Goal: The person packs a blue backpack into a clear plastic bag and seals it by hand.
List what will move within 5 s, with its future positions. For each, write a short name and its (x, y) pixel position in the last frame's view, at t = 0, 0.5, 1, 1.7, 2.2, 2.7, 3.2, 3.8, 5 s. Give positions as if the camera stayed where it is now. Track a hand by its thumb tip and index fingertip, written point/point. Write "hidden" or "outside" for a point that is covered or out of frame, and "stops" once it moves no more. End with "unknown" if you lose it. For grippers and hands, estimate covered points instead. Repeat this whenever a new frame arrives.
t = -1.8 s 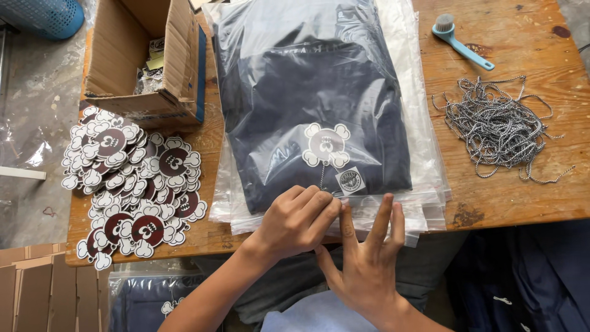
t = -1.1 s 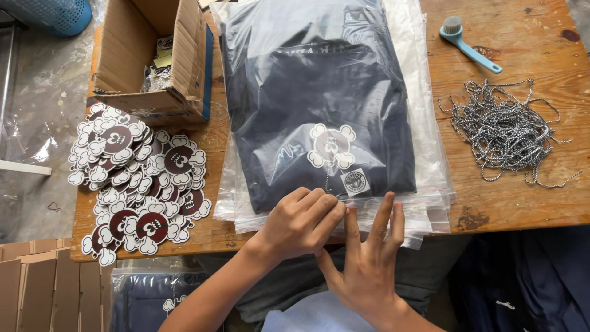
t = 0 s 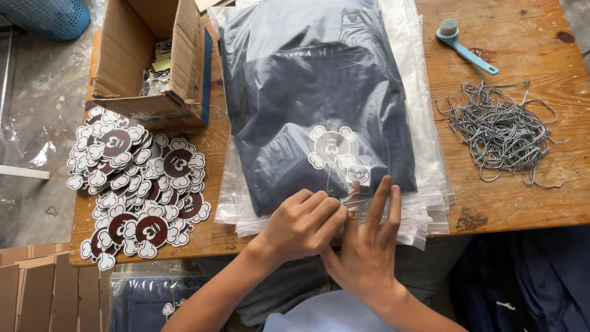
navy backpack in clear plastic bag: (319, 105) (318, 107) (317, 109) (330, 96) (332, 94) (337, 91) (337, 91) (336, 94) (331, 88)
left hand: (341, 206)/(338, 212) (324, 220)/(328, 211) (314, 212)/(315, 213) (315, 200)/(318, 192) (309, 196)/(315, 180) (315, 191)/(319, 182) (325, 186)/(324, 182) (328, 193)/(325, 187) (324, 186)/(323, 180)
right hand: (320, 230)/(355, 183) (342, 240)/(357, 219) (378, 206)/(379, 206) (401, 183)/(395, 185) (401, 171)/(396, 162) (405, 163)/(404, 160) (389, 179)/(384, 183) (373, 168)/(361, 157) (373, 168)/(362, 164)

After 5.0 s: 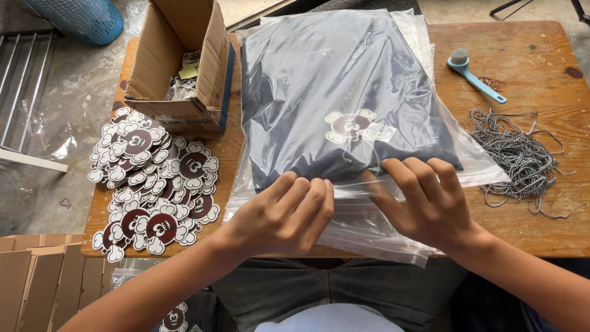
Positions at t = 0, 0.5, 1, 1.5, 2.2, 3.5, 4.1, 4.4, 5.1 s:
navy backpack in clear plastic bag: (339, 101) (340, 102) (340, 102) (339, 104) (339, 101) (334, 105) (334, 106) (332, 107) (324, 108)
left hand: (326, 192)/(326, 187) (337, 203)/(330, 198) (335, 202)/(328, 200) (336, 199)/(332, 200) (335, 201)/(334, 198) (332, 207)/(328, 204) (332, 208)/(329, 205) (331, 209)/(327, 206) (321, 212)/(318, 211)
right hand: (375, 179)/(365, 175) (368, 200)/(371, 206) (352, 191)/(355, 196) (356, 187)/(355, 192) (396, 190)/(395, 194) (389, 197)/(383, 200) (386, 197)/(384, 196) (379, 197)/(381, 197) (373, 204)/(368, 205)

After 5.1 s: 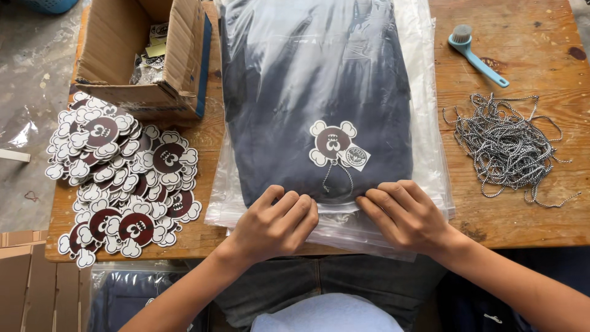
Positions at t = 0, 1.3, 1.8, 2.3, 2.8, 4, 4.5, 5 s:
navy backpack in clear plastic bag: (317, 94) (319, 93) (323, 94) (326, 94) (329, 94) (330, 93) (331, 93) (325, 94)
left hand: (313, 211)/(310, 208) (319, 209)/(314, 207) (324, 208)/(318, 209) (329, 208)/(320, 210) (329, 207)/(322, 213) (323, 204)/(324, 201) (318, 205)/(320, 203) (318, 201)/(317, 200)
right hand: (370, 202)/(364, 201) (361, 204)/(358, 202) (355, 206)/(358, 201) (355, 202)/(359, 203) (352, 206)/(352, 205) (362, 196)/(364, 200) (376, 197)/(372, 202) (385, 193)/(383, 197)

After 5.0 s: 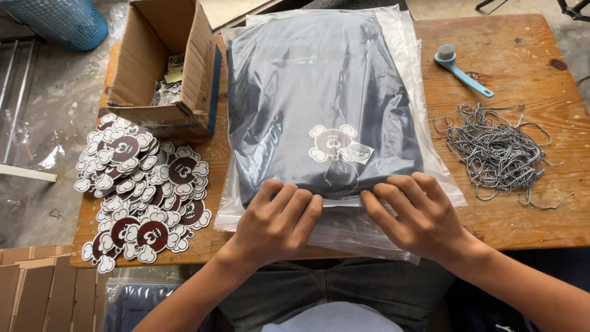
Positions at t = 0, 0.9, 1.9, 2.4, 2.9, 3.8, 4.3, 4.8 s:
navy backpack in clear plastic bag: (321, 107) (328, 110) (317, 115) (316, 116) (324, 119) (321, 131) (335, 92) (422, 75)
left hand: (317, 201)/(317, 202) (306, 200)/(308, 204) (334, 229)/(329, 189) (333, 226)/(333, 188) (326, 221)/(324, 183) (293, 202)/(288, 191) (202, 182)/(168, 148) (184, 140)/(180, 91)
right hand: (379, 193)/(378, 198) (418, 190)/(417, 192) (332, 182)/(313, 143) (272, 128)/(252, 107) (351, 168)/(330, 134) (320, 210)/(319, 189) (419, 134)/(415, 126) outside

